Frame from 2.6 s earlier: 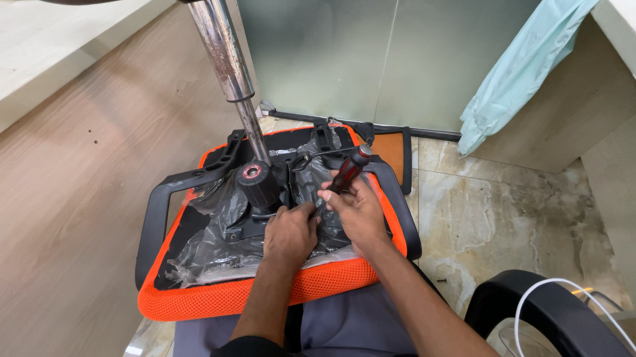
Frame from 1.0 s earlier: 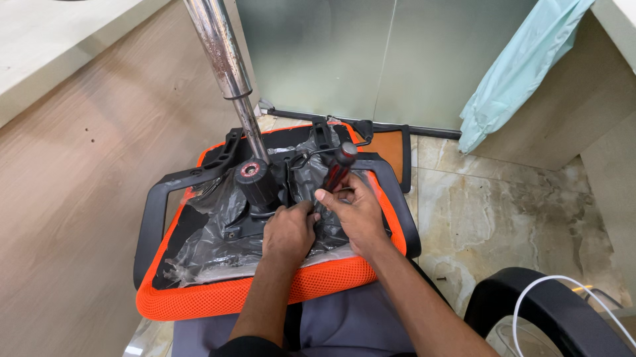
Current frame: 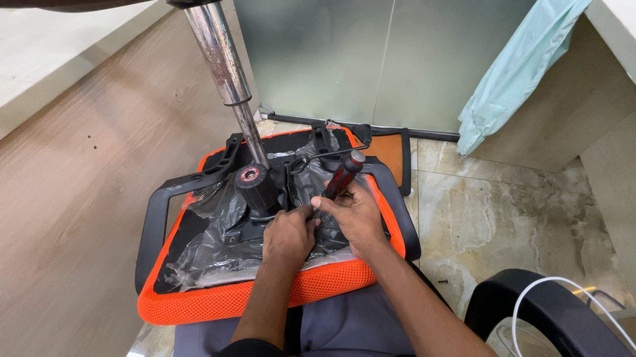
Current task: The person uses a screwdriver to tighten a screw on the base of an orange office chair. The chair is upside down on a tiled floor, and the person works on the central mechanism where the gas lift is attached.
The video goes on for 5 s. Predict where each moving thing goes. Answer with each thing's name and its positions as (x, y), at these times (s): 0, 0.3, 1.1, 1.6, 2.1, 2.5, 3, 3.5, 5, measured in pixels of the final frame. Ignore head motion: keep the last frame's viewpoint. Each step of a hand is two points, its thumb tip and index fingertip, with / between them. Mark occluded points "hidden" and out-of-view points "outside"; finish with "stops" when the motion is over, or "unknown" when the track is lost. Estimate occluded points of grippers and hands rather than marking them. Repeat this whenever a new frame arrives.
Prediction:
right hand: (318, 201)/(325, 185) (330, 197)/(334, 173) (322, 201)/(332, 174) (323, 198)/(328, 180) (322, 201)/(327, 181) (317, 201)/(325, 191) (318, 200)/(326, 186) (318, 202)/(326, 185) (327, 193)/(332, 179)

